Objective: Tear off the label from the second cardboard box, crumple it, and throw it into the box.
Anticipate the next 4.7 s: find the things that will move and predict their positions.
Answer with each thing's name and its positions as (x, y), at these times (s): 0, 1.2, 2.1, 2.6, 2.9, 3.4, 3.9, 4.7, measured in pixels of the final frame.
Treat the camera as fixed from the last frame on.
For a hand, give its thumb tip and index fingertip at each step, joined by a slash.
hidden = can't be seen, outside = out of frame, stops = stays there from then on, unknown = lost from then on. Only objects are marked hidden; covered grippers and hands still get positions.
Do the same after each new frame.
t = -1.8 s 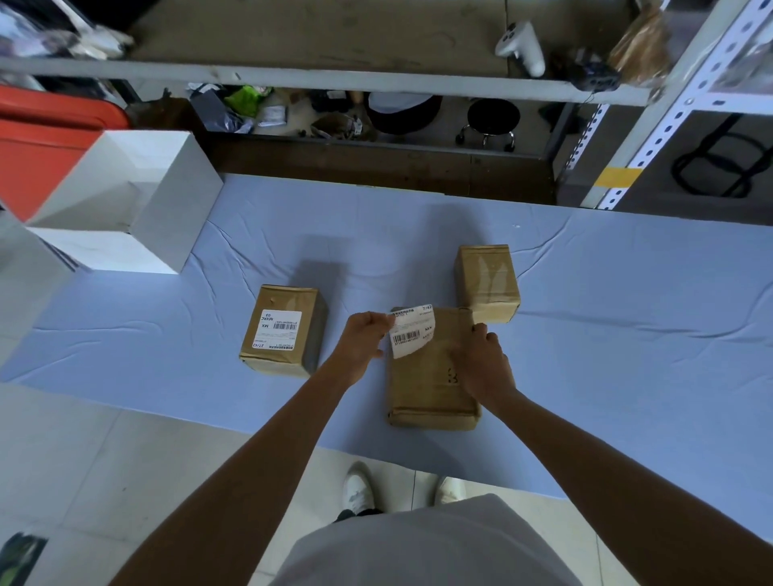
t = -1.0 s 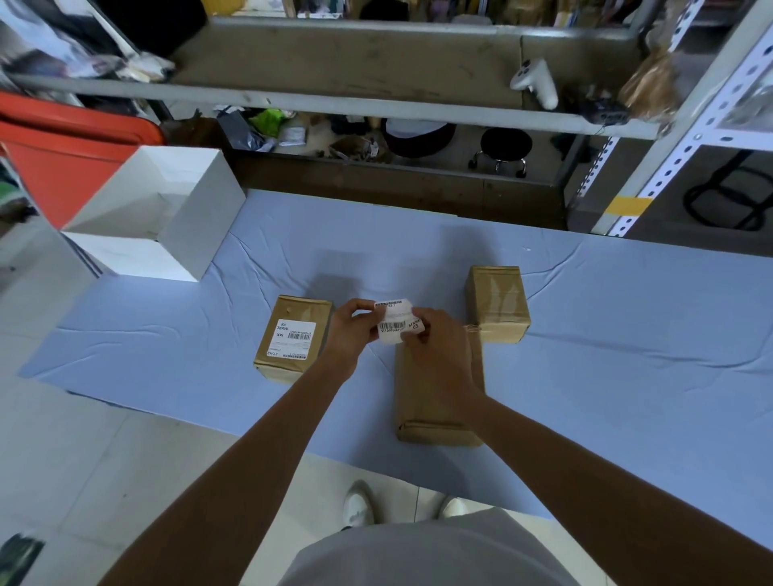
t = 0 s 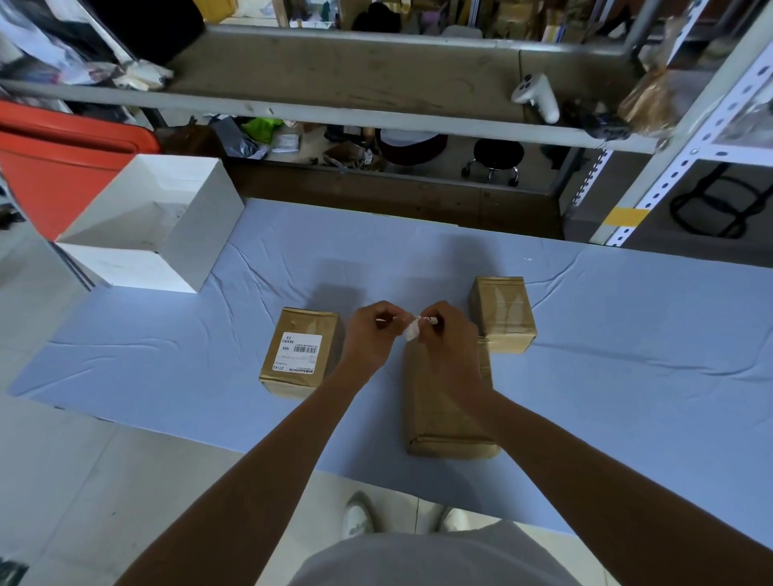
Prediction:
white barcode label: (414, 326) (430, 306) (417, 311) (431, 306) (427, 308) (428, 297) (398, 288) hidden
left hand: (408, 319)/(409, 321) (432, 305)/(426, 297) (411, 317)/(421, 318) (430, 308)/(433, 307) (427, 303)/(426, 308) (427, 285)/(429, 291) (394, 279)/(394, 276) (177, 243)/(169, 239)
right hand: (427, 323)/(423, 322) (431, 312)/(433, 306) (421, 303)/(418, 296) (439, 300)/(429, 300) (432, 304)/(427, 299) (433, 294)/(431, 291) (400, 281)/(401, 280) (214, 253)/(232, 235)

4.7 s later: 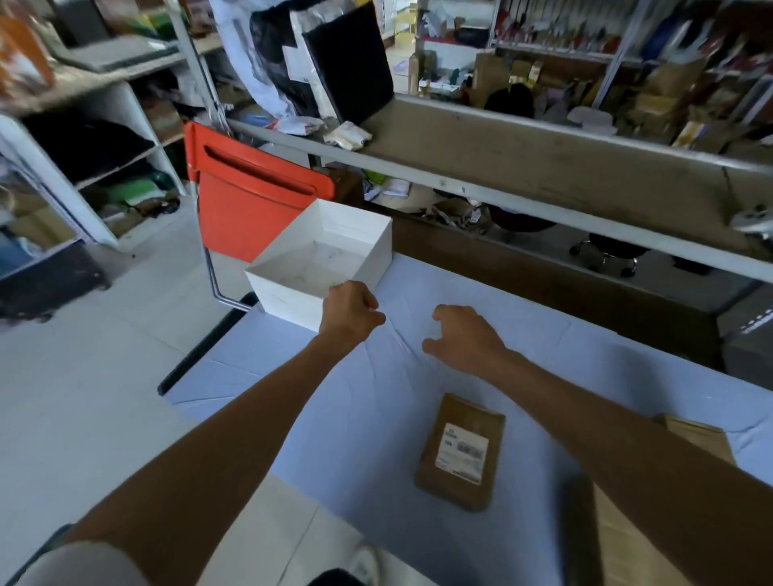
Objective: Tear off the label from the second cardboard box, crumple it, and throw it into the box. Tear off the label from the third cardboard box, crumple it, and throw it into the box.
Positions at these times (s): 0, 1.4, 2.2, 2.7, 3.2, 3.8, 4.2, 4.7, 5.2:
small rectangular cardboard box: (461, 451) (461, 451) (461, 451) (461, 451) (461, 451) (463, 449) (476, 425) (494, 402) (499, 412)
white shipping label with barcode: (461, 453) (461, 453) (461, 453) (461, 453) (461, 453) (462, 453) (474, 431) (492, 409) (497, 418)
left hand: (383, 315)/(374, 309) (356, 286)/(357, 279) (513, 444)/(522, 437) (492, 423)/(497, 422) (462, 415)/(458, 417) (445, 427)/(437, 408) (457, 403)/(456, 394) (474, 383)/(471, 371) (479, 391)/(474, 378)
right hand: (421, 337)/(434, 318) (386, 295)/(401, 287) (567, 460)/(577, 454) (545, 446)/(557, 445) (507, 442)/(523, 441) (490, 449)/(495, 454) (509, 437)/(509, 428) (534, 403)/(532, 403) (541, 416)/(538, 413)

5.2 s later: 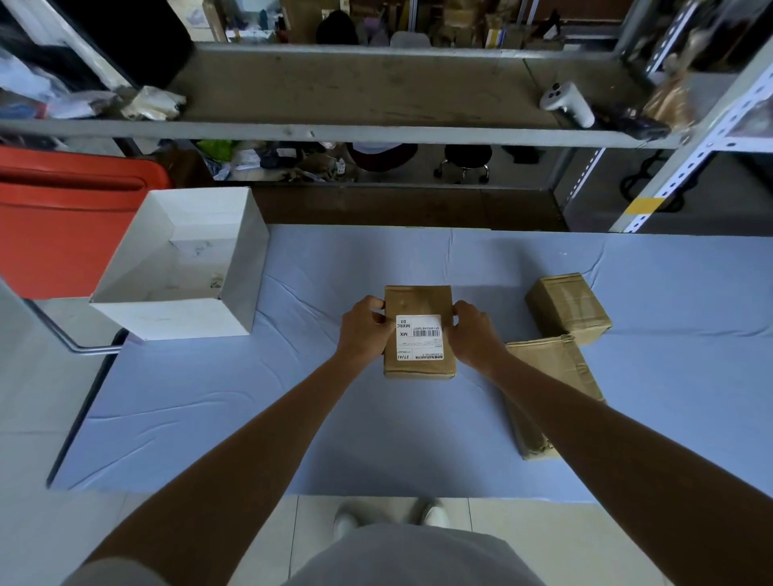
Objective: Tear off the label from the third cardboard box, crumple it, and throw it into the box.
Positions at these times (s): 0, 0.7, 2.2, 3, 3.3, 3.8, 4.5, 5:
left hand: (396, 321)/(388, 311) (394, 329)/(381, 311) (395, 335)/(399, 329) (390, 326)/(391, 315) (390, 323)/(394, 315) (395, 324)/(398, 318) (399, 330)/(395, 330) (395, 317)/(395, 308)
right hand: (453, 318)/(450, 318) (448, 320)/(448, 317) (445, 341)/(448, 334) (438, 339)/(441, 333) (441, 340)/(441, 333) (449, 343)/(443, 335) (456, 348)/(445, 339) (448, 340)/(445, 332)

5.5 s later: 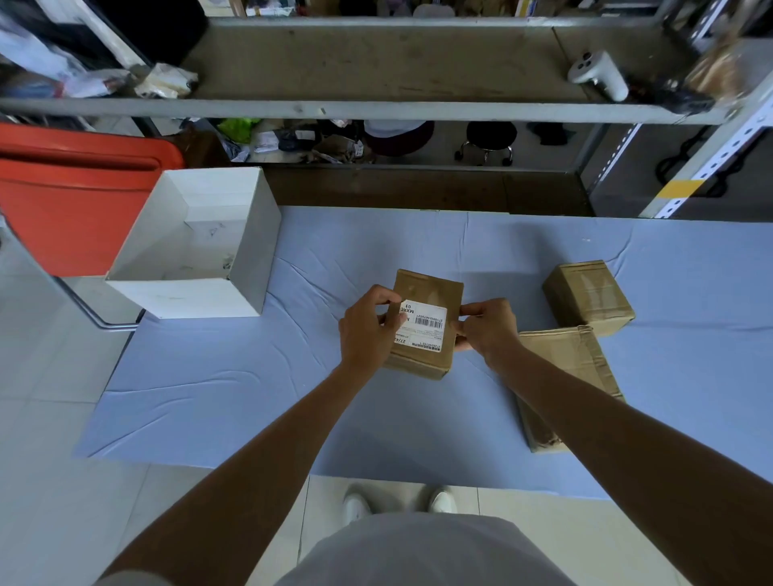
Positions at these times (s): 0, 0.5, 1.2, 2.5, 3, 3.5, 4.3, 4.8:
small rectangular cardboard box: (424, 324) (422, 325) (419, 333) (421, 339) (421, 340) (422, 348) (428, 372) (427, 367)
white shipping label with barcode: (420, 326) (418, 326) (416, 336) (419, 341) (419, 344) (421, 351) (428, 375) (427, 369)
left hand: (403, 308)/(396, 301) (400, 310)/(400, 303) (394, 306)/(389, 311) (403, 322)/(394, 319) (401, 317)/(392, 326) (399, 329)/(394, 340) (406, 351)/(399, 359) (402, 348)/(397, 355)
right hand: (456, 326)/(453, 318) (453, 326)/(449, 321) (454, 335)/(450, 325) (457, 336)/(453, 326) (457, 338)/(453, 325) (453, 340)/(452, 335) (455, 369)/(456, 358) (448, 384)/(447, 348)

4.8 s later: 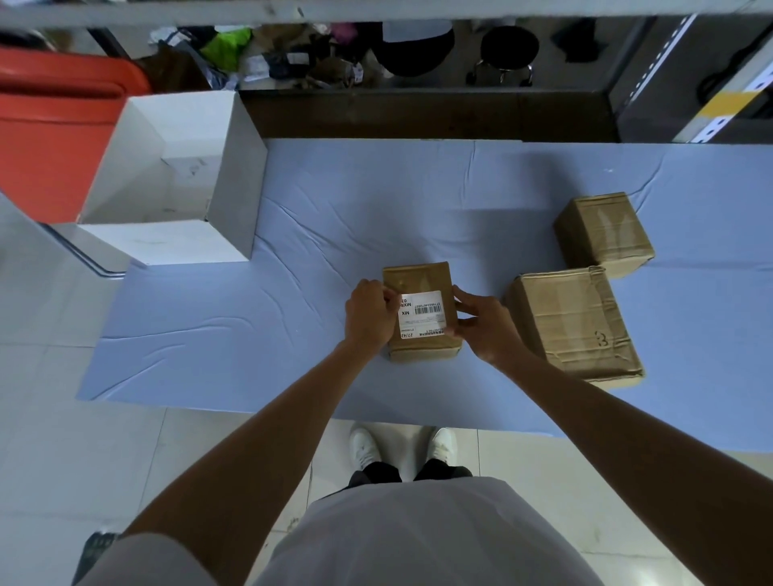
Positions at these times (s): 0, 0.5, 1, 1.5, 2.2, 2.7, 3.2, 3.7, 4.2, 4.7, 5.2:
left hand: (396, 293)/(390, 300) (396, 294)/(393, 302) (396, 296)/(392, 304) (402, 296)/(397, 306) (404, 297)/(398, 306) (408, 298)/(403, 309) stops

